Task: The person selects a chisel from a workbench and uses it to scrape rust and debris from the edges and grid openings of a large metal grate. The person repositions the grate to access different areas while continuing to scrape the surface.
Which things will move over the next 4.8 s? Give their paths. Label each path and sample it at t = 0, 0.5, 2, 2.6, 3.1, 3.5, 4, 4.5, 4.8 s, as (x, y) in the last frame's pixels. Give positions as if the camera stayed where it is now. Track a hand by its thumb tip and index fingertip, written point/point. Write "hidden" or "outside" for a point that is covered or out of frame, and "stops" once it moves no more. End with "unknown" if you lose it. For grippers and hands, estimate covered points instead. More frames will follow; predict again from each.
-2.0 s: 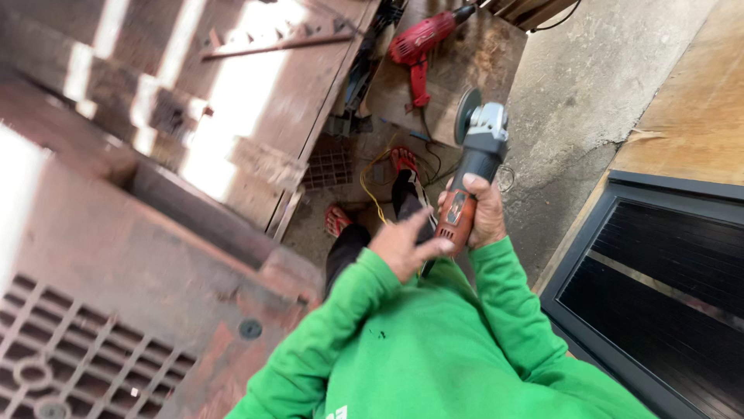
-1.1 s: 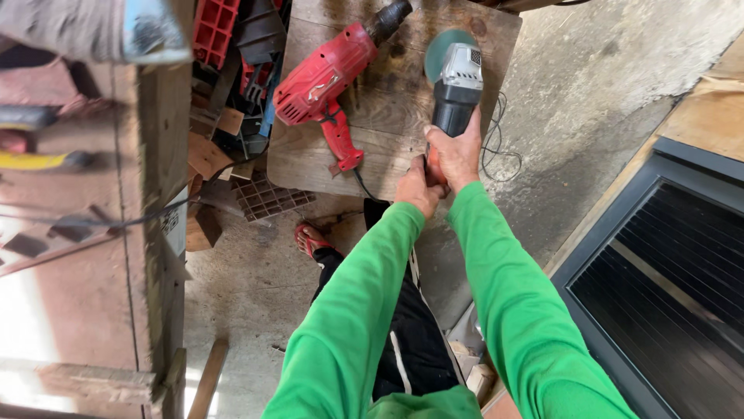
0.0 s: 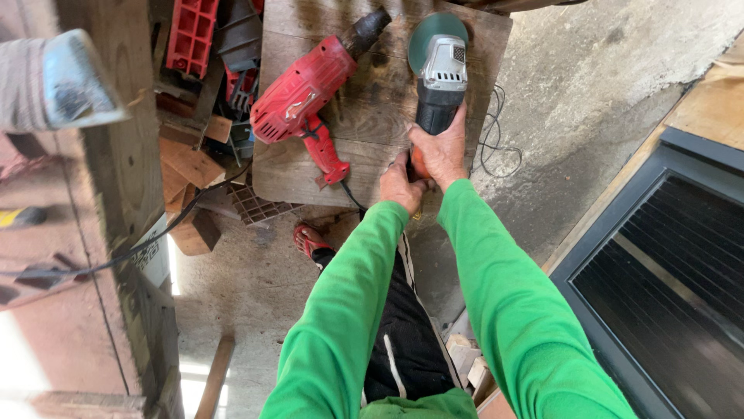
angle grinder: (439, 97) (413, 134) outside stops
left hand: (433, 182)/(415, 150) (414, 231)/(390, 213) outside outside outside outside outside outside outside
right hand: (409, 120)/(450, 82) (371, 142)/(418, 109) outside outside outside outside outside outside outside

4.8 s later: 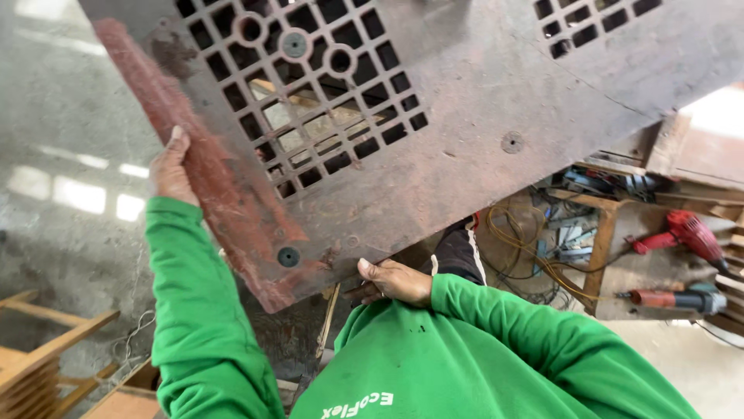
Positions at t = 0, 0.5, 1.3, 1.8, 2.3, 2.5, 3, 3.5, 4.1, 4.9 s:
large gray-red grate panel: (407, 99) (398, 125) (309, 189) stops
left hand: (181, 134)/(193, 134) (382, 141)/(343, 94) (473, 251)/(427, 189) (290, 322)/(250, 336) (392, 241)/(384, 223) (392, 225)/(386, 211) (390, 229)/(381, 209) (322, 200)/(320, 196) outside outside
right hand: (363, 260)/(350, 284) (391, 262)/(380, 252) (514, 154)/(517, 111) (362, 404)/(356, 396) (409, 207)/(403, 214) (406, 208)/(399, 210) (397, 201)/(389, 209) (371, 240)/(373, 242) outside outside

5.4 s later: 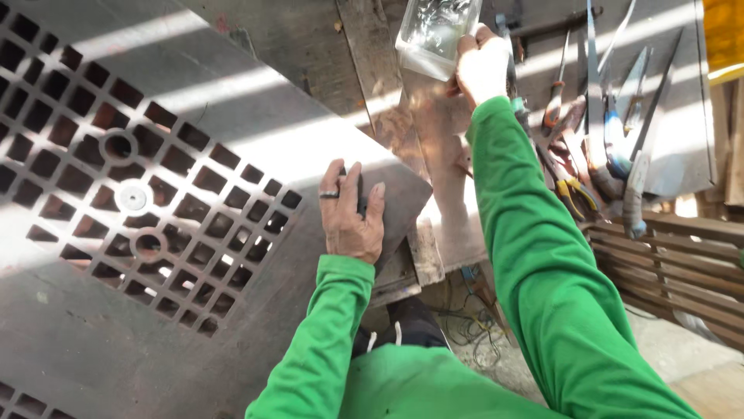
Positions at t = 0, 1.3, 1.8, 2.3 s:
clear plastic container: (438, 31) hidden (385, 64) (385, 64)
green-handled chisel-tip soldering iron: hidden (543, 108) (480, 339) outside
left hand: (380, 190)/(357, 167) (374, 176)/(358, 156) (344, 259)/(357, 273) outside
right hand: (469, 38)/(460, 48) (529, 144)/(540, 133) (497, 403)/(481, 356) outside

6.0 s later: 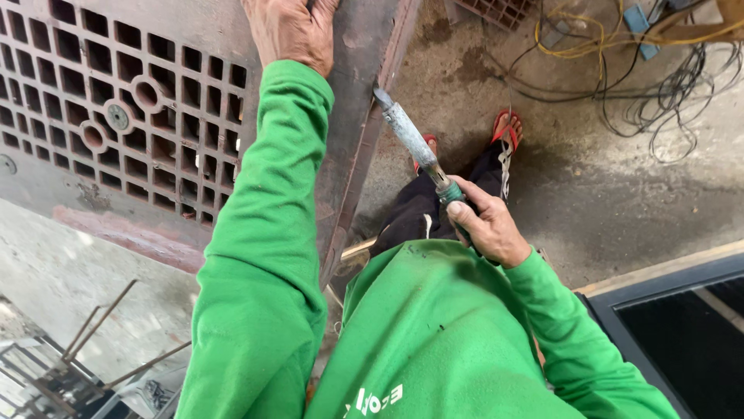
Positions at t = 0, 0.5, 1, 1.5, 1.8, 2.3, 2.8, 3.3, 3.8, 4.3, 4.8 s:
right hand: (453, 210)/(442, 184) (438, 201)/(428, 177) (436, 202)/(434, 172) (439, 201)/(440, 169) (437, 202)/(440, 170) (436, 208)/(436, 179) (440, 209)/(437, 180) (444, 212)/(441, 181) (457, 204)/(460, 164) (459, 204)/(465, 158) (463, 206)/(472, 151)

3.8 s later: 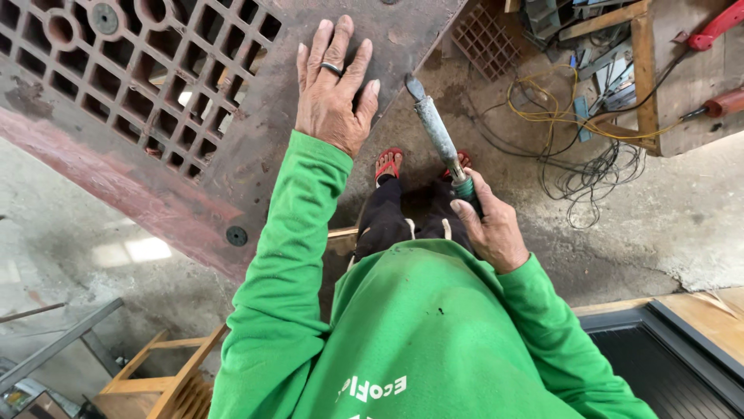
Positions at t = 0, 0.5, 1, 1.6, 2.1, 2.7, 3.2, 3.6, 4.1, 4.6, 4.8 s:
green-handled chisel-tip soldering iron: (446, 151) (449, 147) (456, 136) (437, 142) (431, 136) (425, 132) (410, 137) stops
left hand: (372, 82)/(367, 41) (368, 81)/(363, 40) (366, 80)/(360, 42) (354, 77)/(349, 42) (354, 72)/(351, 34) (355, 59)/(354, 18) (357, 45)/(354, 3) (358, 42)/outside stops
right hand: (454, 203)/(466, 166) (460, 202)/(476, 160) (473, 200)/(497, 149) (452, 199)/(473, 151) (446, 197)/(469, 152) (427, 194)/(437, 165) (422, 194)/(407, 168) (423, 194)/(404, 170) stops

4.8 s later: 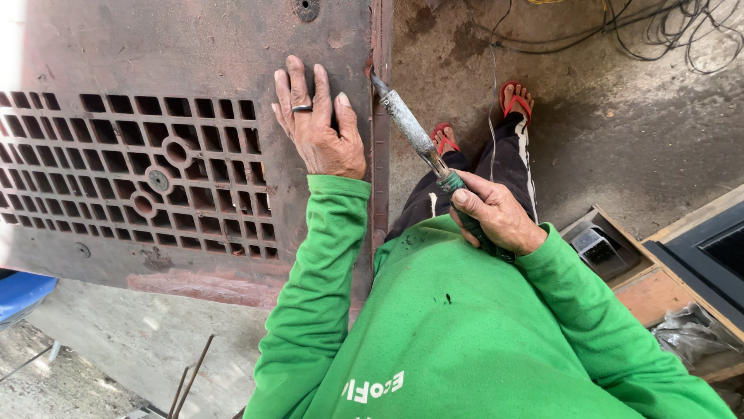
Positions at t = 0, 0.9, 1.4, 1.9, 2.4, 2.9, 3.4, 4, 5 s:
green-handled chisel-tip soldering iron: (423, 144) (423, 141) (421, 144) (436, 125) (448, 102) (441, 111) (446, 101) stops
left hand: (341, 95)/(321, 65) (341, 95)/(321, 64) (340, 93)/(321, 64) (341, 97)/(321, 69) (342, 104)/(323, 80) (336, 104)/(320, 81) (339, 100)/(326, 78) stops
right hand: (458, 192)/(436, 175) (459, 186)/(435, 173) (464, 189)/(435, 177) (473, 182)/(473, 134) (495, 161)/(496, 100) (494, 164)/(494, 101) (495, 162)/(497, 101) (495, 157)/(499, 91) (493, 160)/(485, 98)

